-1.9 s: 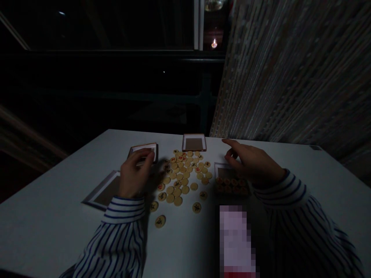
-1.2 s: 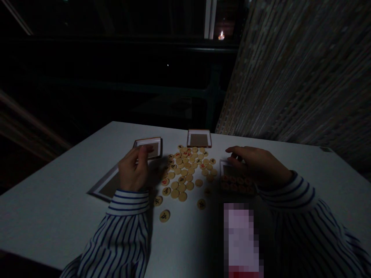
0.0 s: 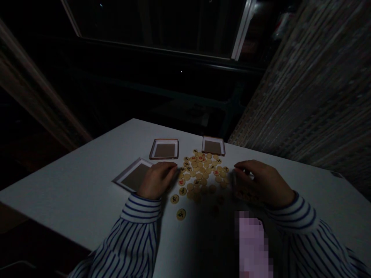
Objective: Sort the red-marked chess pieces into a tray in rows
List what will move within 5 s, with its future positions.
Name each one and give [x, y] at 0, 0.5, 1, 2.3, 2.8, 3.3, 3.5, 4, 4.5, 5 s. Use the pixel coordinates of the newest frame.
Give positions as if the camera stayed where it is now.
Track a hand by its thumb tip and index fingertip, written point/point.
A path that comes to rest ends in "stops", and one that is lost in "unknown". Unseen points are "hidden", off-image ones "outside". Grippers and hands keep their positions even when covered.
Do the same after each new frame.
round wooden chess piece with red character: [182, 182] [182, 182] [182, 182] [181, 183] [185, 175] [192, 177] [196, 180] [219, 183] [241, 185] [250, 177]
left hand: [177, 168]/[177, 167] [170, 170]/[172, 169] [181, 183]/[181, 181] [181, 183]/[181, 186] [184, 179]/[184, 172] [192, 182]/[189, 174] [196, 184]/[194, 177] [218, 188]/[217, 181] [239, 189]/[240, 183] [250, 181]/[249, 175]
right hand: [238, 171]/[235, 170] [206, 187]/[207, 186] [196, 187]/[199, 186] [196, 187]/[199, 187] [201, 186]/[200, 184] [216, 184]/[212, 179] [227, 181]/[222, 175] [254, 179]/[246, 172] [266, 178]/[257, 173] [276, 176]/[269, 172]

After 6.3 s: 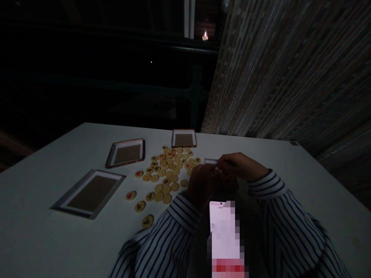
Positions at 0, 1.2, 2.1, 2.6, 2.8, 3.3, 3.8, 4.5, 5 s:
round wooden chess piece with red character: [218, 169] [216, 165] [215, 165] [216, 166] [222, 161] [224, 164] [223, 167] [223, 169] [223, 170]
left hand: [220, 172]/[217, 170] [214, 167]/[214, 163] [213, 167]/[212, 163] [213, 167]/[213, 164] [209, 167]/[209, 165] [207, 172]/[209, 167] stops
right hand: [221, 166]/[218, 169] [218, 168]/[213, 164] [216, 169]/[211, 162] [215, 169]/[210, 164] [222, 165]/[217, 159] [223, 166]/[221, 164] [224, 169]/[222, 168] [224, 169]/[223, 170] [225, 170]/[224, 172]

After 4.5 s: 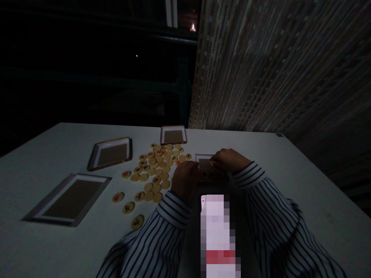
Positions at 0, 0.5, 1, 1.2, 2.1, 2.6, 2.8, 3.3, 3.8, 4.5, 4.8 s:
left hand: [196, 168]/[199, 165] [195, 167]/[199, 165] [195, 167]/[199, 165] [195, 168]/[198, 165] [195, 167]/[199, 165] [195, 167]/[199, 164] [196, 166]/[199, 163] [194, 162]/[197, 157] [172, 155]/[172, 148] [107, 157]/[113, 152] [107, 165]/[112, 160]
right hand: [214, 163]/[214, 164] [215, 165]/[215, 167] [219, 162]/[215, 161] [220, 162]/[216, 162] [221, 156]/[218, 157] [219, 153]/[215, 153] [217, 151]/[212, 148] [217, 152]/[211, 149] [211, 151]/[205, 148] [180, 157]/[177, 154] [163, 159]/[163, 159]

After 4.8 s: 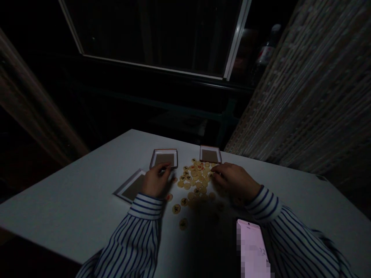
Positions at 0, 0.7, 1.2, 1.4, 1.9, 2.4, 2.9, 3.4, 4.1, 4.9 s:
round wooden chess piece with red character: [173, 179] hidden hidden hidden [175, 181] [175, 175] [178, 171] [186, 172] [215, 167] [228, 161]
left hand: [170, 167]/[170, 164] [174, 182]/[179, 176] [174, 182]/[178, 177] [174, 181]/[177, 177] [175, 182]/[176, 181] [175, 175]/[176, 170] [180, 173]/[178, 169] [188, 176]/[187, 170] [217, 171]/[216, 165] [232, 165]/[229, 159]
right hand: [215, 174]/[211, 173] [190, 177]/[191, 180] [188, 177]/[188, 180] [188, 178]/[189, 181] [188, 179]/[189, 182] [190, 178]/[190, 181] [198, 178]/[197, 180] [212, 179]/[208, 178] [237, 176]/[231, 171] [253, 167]/[246, 165]

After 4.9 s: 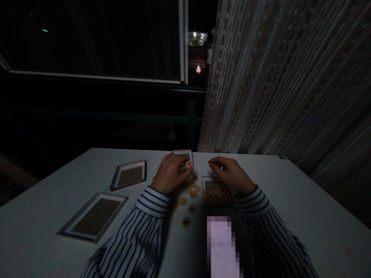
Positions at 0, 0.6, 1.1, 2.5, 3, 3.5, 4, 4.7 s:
round wooden chess piece with red character: [189, 164] [205, 162] [209, 164] [211, 167] [211, 168] [211, 169] [211, 175] [211, 183]
left hand: [192, 168]/[190, 162] [207, 165]/[205, 161] [211, 167]/[208, 162] [210, 165]/[212, 165] [210, 166]/[211, 167] [208, 168]/[209, 165] [205, 169]/[206, 167] [203, 175]/[203, 175]
right hand: [211, 165]/[206, 164] [218, 162]/[213, 162] [214, 163]/[211, 163] [214, 167]/[210, 166] [211, 170]/[209, 166] [211, 172]/[210, 168] [212, 176]/[210, 173] [212, 184]/[212, 184]

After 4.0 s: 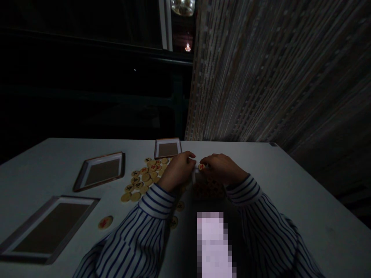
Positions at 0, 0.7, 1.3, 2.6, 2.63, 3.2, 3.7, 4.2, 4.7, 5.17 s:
round wooden chess piece with red character: [202, 167] [201, 176] hidden hidden hidden hidden hidden hidden hidden hidden
left hand: [194, 161]/[196, 158] [192, 167]/[193, 167] [192, 168]/[193, 167] [193, 169]/[193, 168] [193, 169]/[193, 168] [193, 169]/[193, 167] [193, 169]/[193, 167] stops
right hand: [203, 169]/[201, 164] [203, 176]/[203, 176] [203, 176]/[205, 178] [204, 179]/[206, 179] [204, 179]/[206, 179] [209, 176]/[207, 177] [209, 177]/[208, 177] [208, 178]/[205, 177] [206, 179]/[206, 178] [210, 170]/[207, 171]

